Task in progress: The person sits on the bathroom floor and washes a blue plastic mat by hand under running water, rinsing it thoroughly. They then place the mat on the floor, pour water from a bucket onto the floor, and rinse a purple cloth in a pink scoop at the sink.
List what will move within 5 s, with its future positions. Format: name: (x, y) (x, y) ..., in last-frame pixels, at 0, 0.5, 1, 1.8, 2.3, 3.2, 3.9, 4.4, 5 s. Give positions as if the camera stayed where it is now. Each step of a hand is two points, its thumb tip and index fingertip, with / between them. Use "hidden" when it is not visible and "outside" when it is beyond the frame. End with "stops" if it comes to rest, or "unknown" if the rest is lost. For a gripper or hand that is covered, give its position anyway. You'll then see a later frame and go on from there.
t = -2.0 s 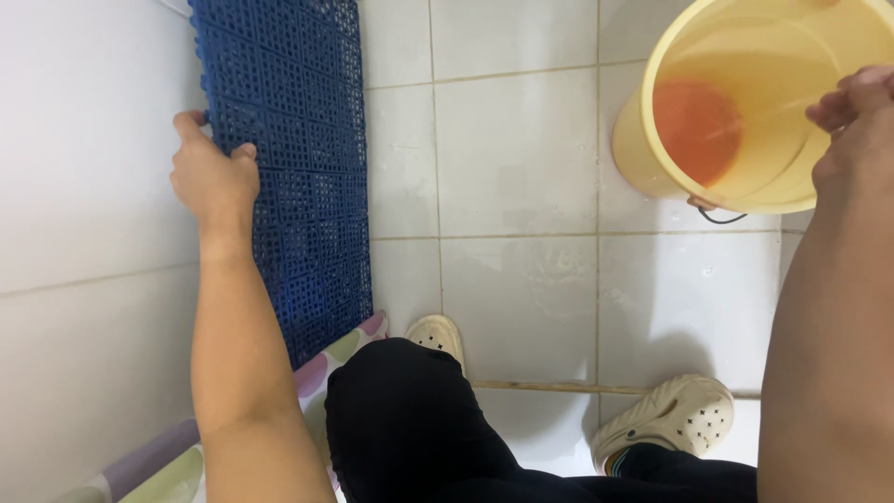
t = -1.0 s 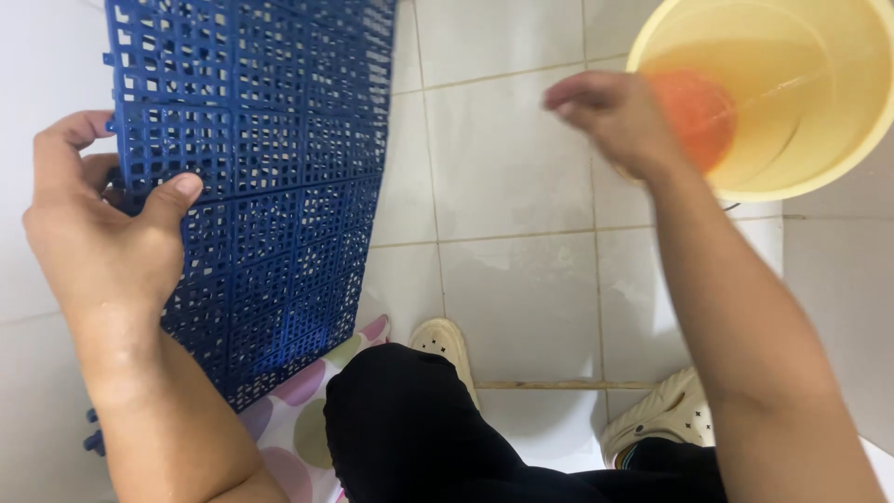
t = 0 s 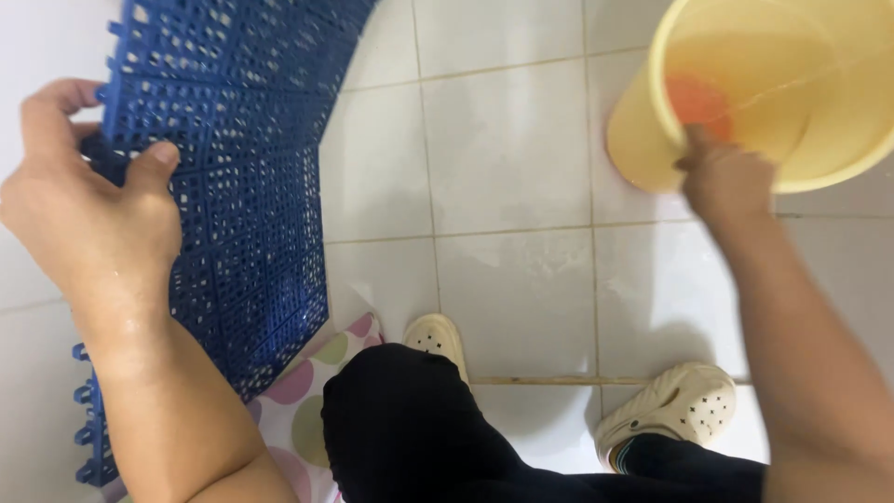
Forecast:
blue plastic mat: (230, 196) (228, 189) (218, 202) (208, 178) (242, 157) (255, 137) (364, 289) stops
yellow bucket: (754, 95) (744, 144) (710, 72) (729, 78) (759, 86) (889, 229) stops
left hand: (161, 168)/(102, 121) (165, 166)/(103, 118) (154, 189)/(93, 150) (139, 158)/(76, 115) (187, 147)/(135, 118) (300, 100)/(260, 38) (880, 447)/outside unknown
right hand: (687, 163)/(690, 138) (621, 162)/(623, 162) (542, 112)/(540, 101) (705, 147)/(727, 132) (698, 161)/(724, 163) (773, 124)/(787, 125) outside unknown

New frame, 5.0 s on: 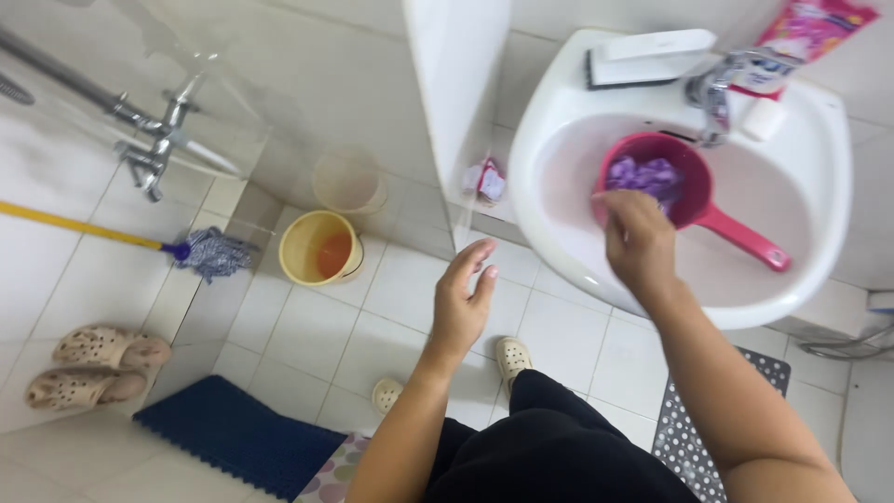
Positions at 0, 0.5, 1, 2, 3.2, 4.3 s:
pink scoop: (664, 189) (664, 189) (664, 189) (592, 128) (371, 456) (445, 389)
purple striped cloth: (644, 180) hidden hidden (603, 109) hidden (387, 392)
chrome sink faucet lever: (754, 63) (754, 63) (728, 21) outside hidden hidden
left hand: (491, 268)/(486, 242) (768, 99)/(767, 70) (772, 41)/(747, 44) (602, 133)/(594, 128) unknown
right hand: (616, 215)/(599, 199) (664, 160)/(667, 127) (650, 156)/(647, 155) (648, 175)/(652, 170) (417, 446)/(411, 444) (490, 395)/(464, 380)

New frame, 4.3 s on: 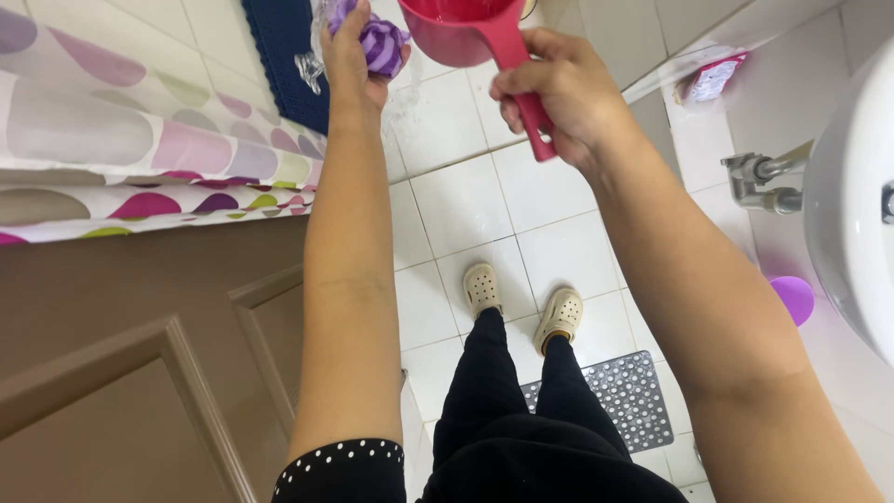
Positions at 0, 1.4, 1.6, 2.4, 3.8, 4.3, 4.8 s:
pink scoop: (472, 25) outside outside (685, 57) outside outside outside
purple striped cloth: (374, 42) hidden outside (468, 108) outside outside outside
right hand: (506, 85)/(492, 51) (835, 58)/(816, 19) (789, 117)/(780, 77) (648, 81)/(647, 79) outside outside outside

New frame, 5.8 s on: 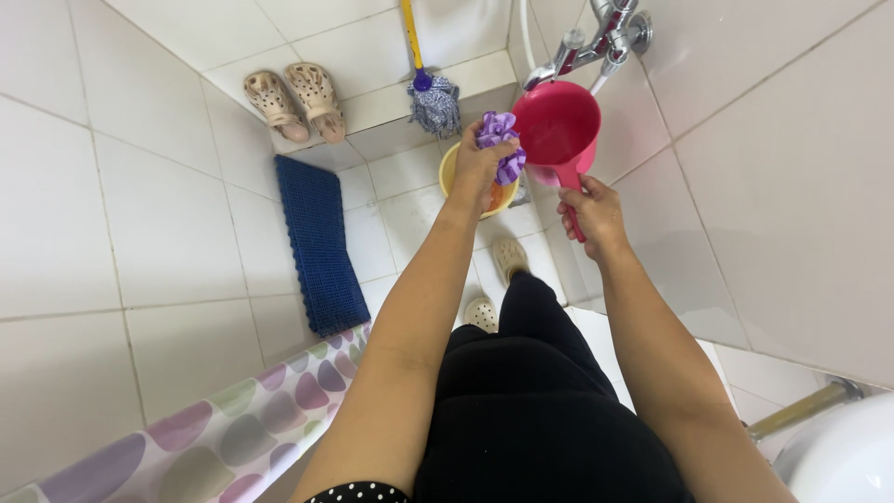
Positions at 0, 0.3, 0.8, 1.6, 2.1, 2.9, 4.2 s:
pink scoop: (557, 133) (573, 194) (553, 230) (621, 129) (641, 353) (750, 218) (857, 177)
purple striped cloth: (501, 144) (496, 150) (520, 155) (501, 176) (528, 233) (606, 212) (869, 196)
left hand: (515, 143)/(493, 119) (512, 140)/(495, 123) (519, 142)/(516, 135) (501, 158)/(501, 154) (520, 204)/(524, 207) (620, 205)/(613, 175) (870, 211)/(887, 172)
right hand: (562, 192)/(564, 177) (577, 231)/(575, 228) (586, 220)/(577, 219) (632, 185)/(628, 172) (603, 343)/(611, 336) (740, 363)/(757, 318) outside

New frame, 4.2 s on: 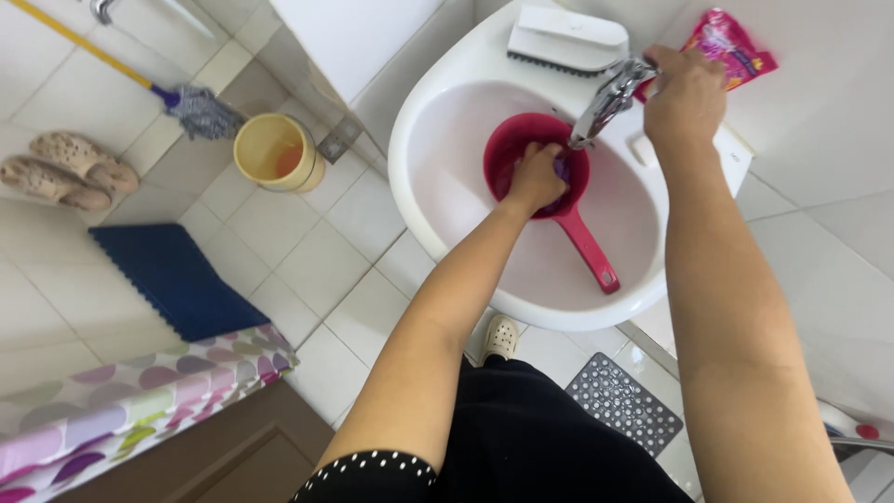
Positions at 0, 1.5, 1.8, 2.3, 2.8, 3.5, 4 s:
purple striped cloth: (557, 170) (508, 128) (532, 155) (536, 196) (522, 216) (524, 219) (551, 246)
chrome sink faucet lever: (645, 67) (650, 100) stops
left hand: (564, 183)/(560, 145) (510, 135)/(504, 99) (527, 156)/(531, 137) (520, 213)/(532, 161) (521, 197)/(527, 168) (555, 274)/(554, 255) (565, 268)/(570, 253)
right hand: (667, 79)/(653, 49) (501, 148)/(504, 133) (524, 184)/(538, 155) (523, 191)/(532, 168) (586, 199)/(584, 180) (607, 247)/(609, 234) (581, 259)/(591, 240)

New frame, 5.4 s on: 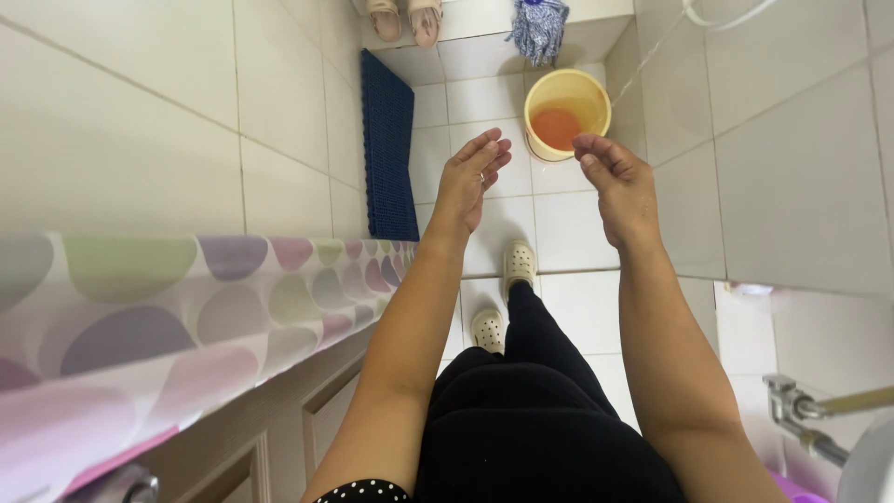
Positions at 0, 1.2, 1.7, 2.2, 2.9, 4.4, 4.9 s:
pair of beige clogs: (405, 21) (405, 21) (363, 24) (432, 78) (476, 121) (546, 49) (546, 49)
left hand: (497, 139)/(504, 128) (382, 52)/(396, 79) (350, 44)/(365, 52) (422, 88)/(429, 82) (460, 115)/(469, 122) outside outside
right hand: (582, 155)/(577, 135) (441, 9)/(436, 11) (462, 28)/(454, 28) (500, 39)/(496, 39) (566, 111)/(563, 108) outside outside

